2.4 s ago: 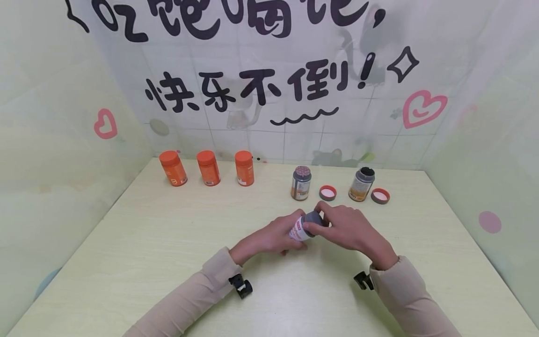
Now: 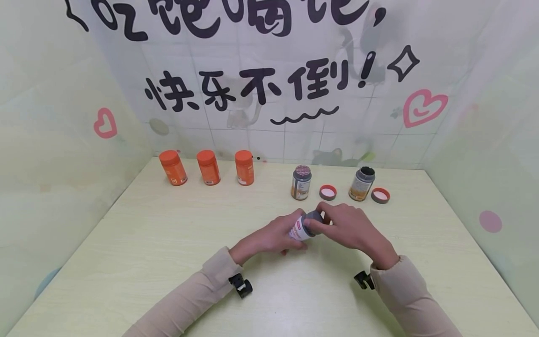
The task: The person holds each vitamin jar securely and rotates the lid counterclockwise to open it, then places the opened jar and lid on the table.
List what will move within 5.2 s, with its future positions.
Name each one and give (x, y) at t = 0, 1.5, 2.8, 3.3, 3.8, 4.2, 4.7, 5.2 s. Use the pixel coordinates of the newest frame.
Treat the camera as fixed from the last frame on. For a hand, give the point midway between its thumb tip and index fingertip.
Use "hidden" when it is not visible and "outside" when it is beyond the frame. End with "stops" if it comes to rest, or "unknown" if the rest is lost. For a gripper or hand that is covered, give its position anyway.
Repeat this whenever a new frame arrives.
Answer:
gray vitamin jar with white and orange label: (299, 231) (304, 227) (371, 204) (378, 208) stops
gray lid with red and white inside: (314, 221) (345, 206) (419, 190) (421, 198) (412, 201) (407, 206) (400, 211) (393, 215)
left hand: (301, 235) (303, 233) (363, 202) (370, 204) (369, 208) (362, 212) (336, 201) (295, 190)
right hand: (303, 223) (333, 208) (403, 185) (406, 197) (397, 198) (392, 205) (386, 210) (383, 215)

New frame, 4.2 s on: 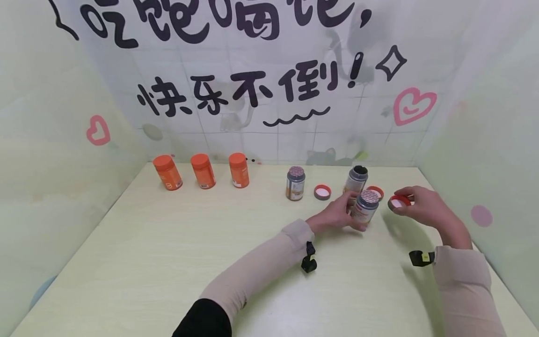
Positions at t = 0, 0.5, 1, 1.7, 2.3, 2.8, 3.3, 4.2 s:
gray lid with red and white inside: (399, 203) (392, 208) (386, 213) (385, 214) (384, 215) (384, 216) hidden hidden
left hand: (355, 211) (329, 201) (289, 191) (238, 183) (224, 171) (229, 168) (234, 167) (241, 173)
right hand: (385, 203) (379, 208) (376, 213) (374, 216) (375, 214) (381, 220) (347, 233) (329, 226)

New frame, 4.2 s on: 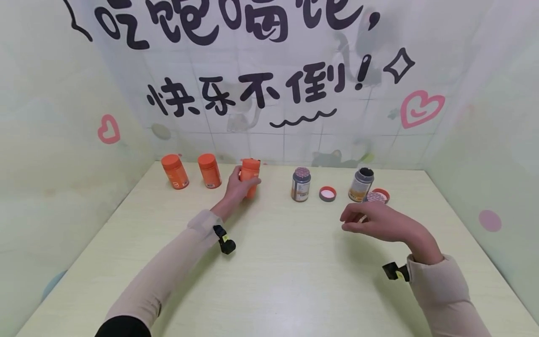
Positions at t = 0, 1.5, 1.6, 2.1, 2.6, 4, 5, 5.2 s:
orange vitamin jar with orange lid: (250, 178) (284, 213) (286, 214) (294, 219) (297, 223) (300, 228) stops
left hand: (247, 173) (286, 211) (289, 211) (298, 217) (301, 222) (302, 232) stops
right hand: (335, 227) (326, 221) (323, 220) (307, 210) (298, 204) (303, 223) stops

